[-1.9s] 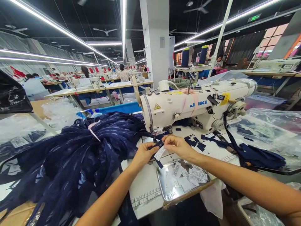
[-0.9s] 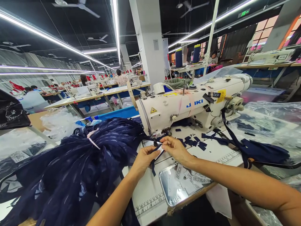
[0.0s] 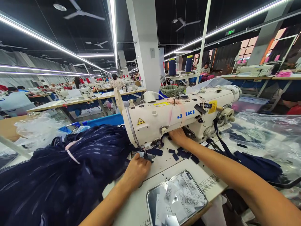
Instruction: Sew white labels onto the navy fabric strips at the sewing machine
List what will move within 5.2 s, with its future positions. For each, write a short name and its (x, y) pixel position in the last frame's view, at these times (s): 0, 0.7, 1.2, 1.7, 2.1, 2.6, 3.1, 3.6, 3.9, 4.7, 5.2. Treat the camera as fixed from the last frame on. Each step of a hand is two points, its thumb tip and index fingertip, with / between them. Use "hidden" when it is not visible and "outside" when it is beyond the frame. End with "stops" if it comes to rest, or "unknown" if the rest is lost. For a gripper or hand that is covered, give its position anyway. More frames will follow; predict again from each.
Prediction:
white printed label: (141, 155) hidden hidden hidden hidden (146, 166) (146, 166) hidden hidden hidden (140, 156)
navy fabric strip: (147, 158) (148, 168) (148, 169) (149, 169) (148, 168) (150, 167) (150, 168) (148, 168) (149, 161) (147, 158) (147, 157)
left hand: (145, 162)/(146, 168) (145, 173)/(145, 178) (145, 173)/(145, 179) (144, 173)/(144, 179) (143, 173)/(145, 173) (146, 173)/(148, 169) (146, 174)/(146, 176) (144, 179)/(146, 180) (148, 172)/(150, 171) (149, 166)/(150, 169) (144, 167)/(148, 167)
right hand: (172, 133)/(168, 133) (174, 134)/(171, 132) (160, 163)/(161, 162) (158, 165)/(161, 168) (154, 162)/(156, 167) (152, 163)/(155, 168) (153, 167)/(151, 170) (157, 168)/(151, 169) (157, 161)/(149, 160) (157, 158)/(149, 157) (156, 156)/(148, 155)

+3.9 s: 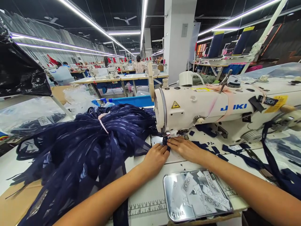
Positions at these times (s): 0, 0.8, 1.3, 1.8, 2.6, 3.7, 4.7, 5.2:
navy fabric strip: (166, 146) (165, 143) (166, 142) (160, 144) (163, 142) (161, 143) (164, 141) (164, 143)
left hand: (165, 156)/(166, 155) (166, 150)/(167, 153) (163, 151)/(166, 151) (150, 145)/(158, 139) (160, 155)/(165, 148) (153, 155)/(156, 149) (158, 152)/(164, 145) (158, 147)/(158, 143)
right hand: (175, 148)/(167, 145) (176, 145)/(167, 142) (175, 144)/(166, 140) (172, 152)/(167, 149) (172, 152)/(167, 149) (173, 151)/(169, 150) (172, 150)/(166, 146) (171, 144)/(168, 139)

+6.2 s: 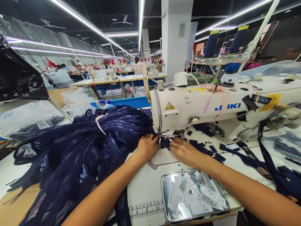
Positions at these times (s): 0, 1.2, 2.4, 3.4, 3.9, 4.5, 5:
tied bundle of navy fabric: (87, 150) (87, 150) (78, 150) (56, 161) (77, 152) stops
navy fabric strip: hidden hidden outside (135, 164) (154, 174) (167, 157) (165, 158)
left hand: (156, 143)/(158, 139) (156, 141)/(158, 139) (109, 164)/(119, 154) (127, 137)/(129, 138) (153, 160)/(155, 162) (167, 160)/(165, 165) (168, 159)/(165, 160)
right hand: (174, 149)/(173, 153) (179, 142)/(176, 146) (160, 164)/(157, 166) (135, 140)/(134, 137) (187, 158)/(187, 161) (194, 176)/(194, 180) (184, 162)/(181, 162)

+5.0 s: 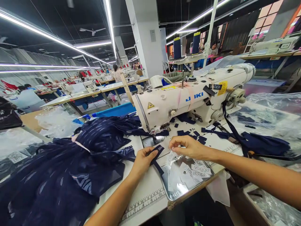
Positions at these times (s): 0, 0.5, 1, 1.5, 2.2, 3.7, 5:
white printed label: (172, 154) (155, 156) (155, 155) (156, 156) hidden hidden hidden
left hand: (160, 151)/(159, 153) (159, 153)/(157, 158) (159, 153)/(156, 159) (160, 154)/(159, 157) (155, 148)/(155, 153) (153, 153)/(152, 158) (154, 153)/(153, 157)
right hand: (173, 150)/(171, 151) (158, 150)/(154, 148) (156, 152)/(161, 153) (156, 151)/(160, 154) (176, 136)/(178, 132) (162, 145)/(163, 149) (164, 152)/(160, 155)

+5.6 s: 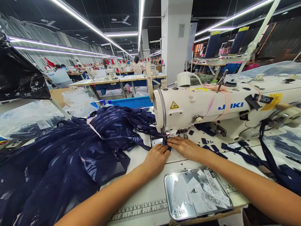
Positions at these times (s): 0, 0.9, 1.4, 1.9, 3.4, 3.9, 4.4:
left hand: (166, 154)/(167, 157) (165, 152)/(168, 153) (165, 148)/(168, 150) (148, 147)/(155, 145) (160, 152)/(166, 149) (159, 151)/(165, 146) (158, 147)/(159, 145)
right hand: (175, 147)/(167, 145) (176, 146)/(166, 143) (175, 143)/(166, 141) (173, 150)/(168, 147) (172, 149)/(167, 148) (171, 151)/(166, 146) (170, 146)/(167, 138)

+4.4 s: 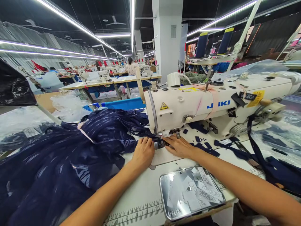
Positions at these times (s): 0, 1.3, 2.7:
left hand: (153, 148)/(154, 146) (154, 142)/(155, 140) (154, 141)/(156, 142)
right hand: (165, 146)/(162, 139) (170, 151)/(167, 150) unknown

